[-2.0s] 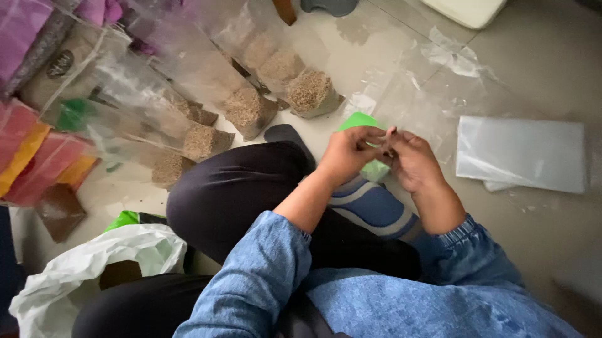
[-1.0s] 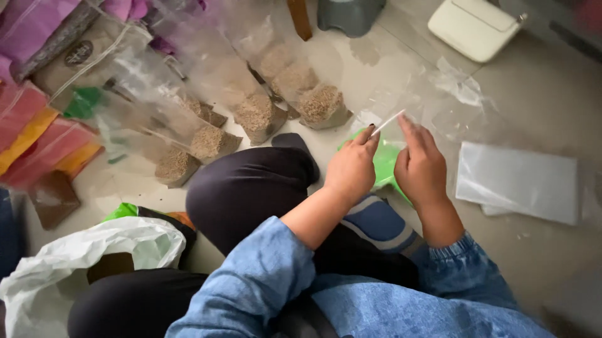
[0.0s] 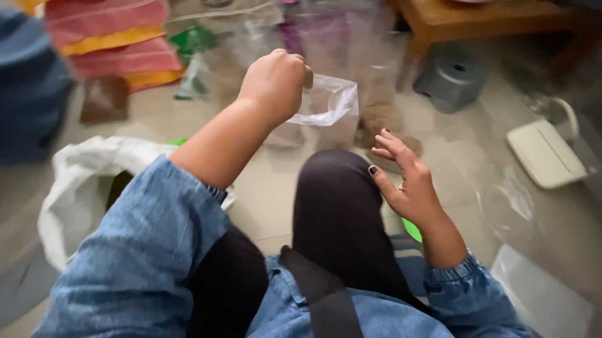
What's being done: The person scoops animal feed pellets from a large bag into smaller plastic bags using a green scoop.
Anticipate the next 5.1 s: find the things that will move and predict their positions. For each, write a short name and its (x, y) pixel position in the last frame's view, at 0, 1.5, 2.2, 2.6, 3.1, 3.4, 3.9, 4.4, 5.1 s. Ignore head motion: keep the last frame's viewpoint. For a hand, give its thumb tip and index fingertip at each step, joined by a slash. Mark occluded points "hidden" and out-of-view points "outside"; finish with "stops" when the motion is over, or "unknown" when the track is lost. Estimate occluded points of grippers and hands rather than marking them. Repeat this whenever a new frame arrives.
clear plastic bag: (322, 113) (275, 121) (277, 121) (278, 120) (278, 119) (279, 120) (279, 121) (277, 129) (274, 133)
left hand: (292, 85)/(304, 87) (244, 128)/(256, 117) (259, 123)/(264, 113) (262, 121)/(263, 111) (254, 124)/(261, 114) (259, 128)/(260, 114) (242, 129)/(255, 123) (252, 129)/(261, 120) (258, 136)/(265, 117)
right hand: (375, 173)/(379, 141) (298, 120)/(288, 120) (296, 95)/(288, 86) (297, 109)/(295, 112) (296, 108)/(281, 96) (299, 109)/(282, 101) (306, 96)/(299, 95) (292, 152)/(273, 107) (282, 158)/(271, 112)

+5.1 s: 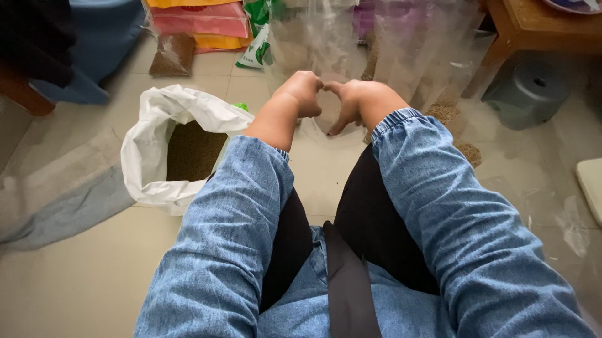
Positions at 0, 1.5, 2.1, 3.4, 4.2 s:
clear plastic bag: (328, 113) (317, 141) (306, 152) (281, 186) (277, 188)
green plastic scoop: hidden (442, 223) (467, 227) (383, 86) (211, 109)
left hand: (311, 112)/(321, 95) (314, 113)/(321, 93) (304, 116)/(310, 101) (268, 145)/(265, 148) (263, 174)/(268, 174)
right hand: (334, 139)/(330, 91) (415, 143)/(391, 135) (455, 246)/(469, 233) (444, 122)/(445, 108) (252, 99)/(244, 104)

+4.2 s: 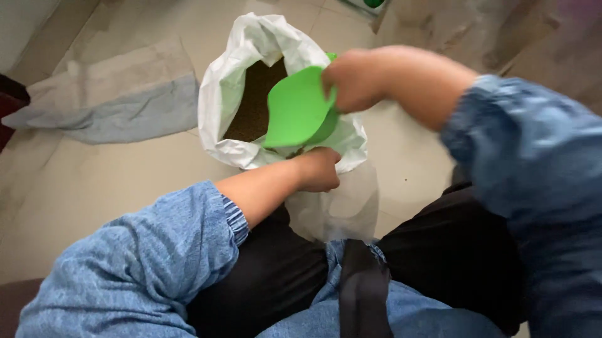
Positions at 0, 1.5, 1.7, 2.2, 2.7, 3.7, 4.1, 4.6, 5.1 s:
clear plastic bag: (339, 202) (317, 190) (309, 188) (301, 191) (315, 197) (339, 207) (345, 202) (356, 192) (399, 165)
green plastic scoop: (301, 108) (271, 97) (269, 84) (263, 75) (267, 80) (281, 104) (295, 101) (330, 86) (444, 60)
left hand: (328, 180)/(332, 180) (309, 163)/(310, 157) (300, 164)/(304, 157) (294, 167)/(300, 157) (305, 175)/(308, 176) (326, 190)/(328, 185) (335, 185)/(333, 182) (345, 173)/(361, 165) (369, 140)/(385, 116)
right hand: (354, 102)/(338, 98) (279, 95)/(289, 88) (285, 93)/(290, 91) (274, 91)/(272, 84) (278, 105)/(274, 98) (314, 141)/(308, 130) (335, 138)/(329, 132) (377, 134)/(372, 125) (474, 130)/(472, 117)

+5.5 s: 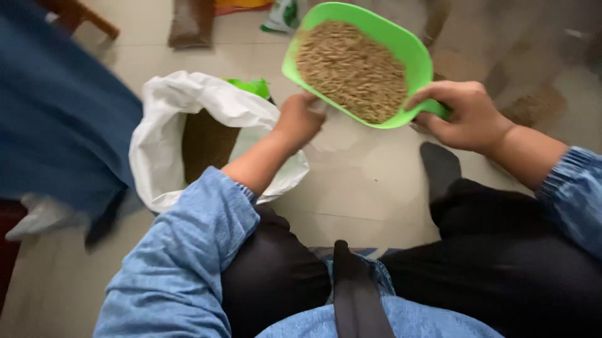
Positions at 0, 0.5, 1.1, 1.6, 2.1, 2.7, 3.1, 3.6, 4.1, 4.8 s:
clear plastic bag: (334, 131) (337, 118) (325, 87) (335, 94) (337, 144) (331, 93) (334, 100) (339, 119) (358, 136) (333, 133)
green plastic scoop: (359, 66) (388, 71) (392, 132) (396, 144) (404, 120) (399, 139) (399, 142) (395, 131) (387, 136) (395, 93)
left hand: (318, 118)/(324, 102) (312, 103)/(312, 73) (318, 110)/(322, 77) (315, 114)/(332, 79) (314, 114)/(328, 88) (316, 112)/(327, 86) (316, 114)/(331, 84) (326, 122)/(344, 94) (345, 128)/(364, 103) (320, 108)/(317, 80)
right hand: (424, 121)/(413, 109) (455, 126)/(441, 114) (479, 171)/(460, 162) (478, 179)/(459, 170) (486, 168)/(471, 157) (482, 181)/(470, 169) (480, 177)/(465, 168) (469, 165)/(450, 156) (435, 150)/(441, 134) (470, 126)/(470, 80)

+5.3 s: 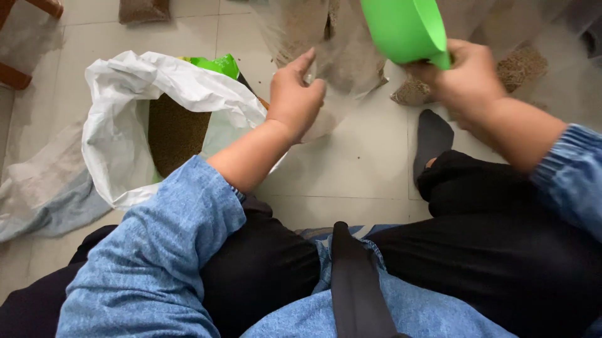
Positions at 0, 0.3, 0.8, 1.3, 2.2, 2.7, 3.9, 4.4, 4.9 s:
clear plastic bag: (343, 94) (352, 108) (355, 113) (357, 118) (358, 110) (346, 104) (348, 110) (351, 131) (353, 135)
green plastic scoop: (404, 21) (372, 25) (350, 29) (341, 28) (371, 20) (364, 24) (360, 20) (344, 16) (325, 26)
left hand: (314, 87)/(311, 52) (327, 91)/(330, 55) (322, 109)/(328, 84) (316, 110)/(329, 105) (312, 89)/(318, 73) (307, 89)/(310, 69) (314, 111)/(321, 85) (330, 109)/(329, 93) (338, 123)/(342, 105)
right hand: (411, 71)/(414, 57) (386, 79)/(399, 54) (376, 83)/(391, 55) (392, 84)/(401, 56) (399, 74)/(397, 67) (404, 71)/(406, 69) (393, 71)/(405, 70) (381, 60)/(394, 56) (369, 65)/(380, 63)

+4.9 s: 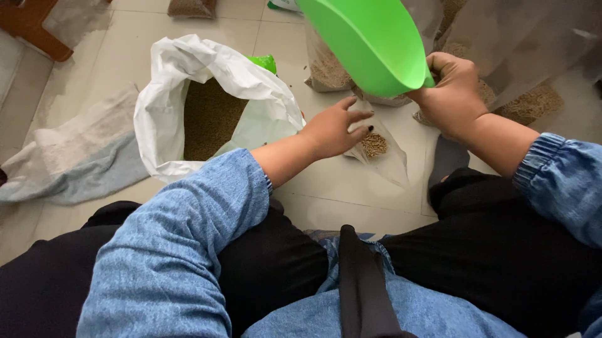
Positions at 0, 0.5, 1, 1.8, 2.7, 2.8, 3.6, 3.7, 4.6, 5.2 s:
clear plastic bag: (376, 146) (376, 150) (373, 142) (376, 154) (370, 145) (373, 144) (368, 137) (368, 137) (374, 142) (361, 150)
green plastic scoop: (369, 42) (380, 46) (385, 44) (371, 40) (363, 61) (367, 56) (391, 44) (383, 45) (397, 34) (331, 76)
left hand: (365, 132)/(370, 117) (348, 156)/(359, 149) (349, 138)/(353, 138) (348, 152)/(358, 149) (342, 124)/(350, 123) (348, 138)/(357, 126) (335, 128)/(335, 129) (344, 131)/(337, 128) (360, 131)/(351, 128) (249, 80)/(247, 81)
right hand: (404, 82)/(413, 81) (405, 82)/(413, 79) (405, 76)/(417, 79) (399, 78)/(409, 78) (387, 124)/(399, 113) (400, 115)/(406, 110) (410, 111)/(414, 98) (403, 108)/(413, 102) (408, 106)/(420, 90) (396, 108)/(401, 90)

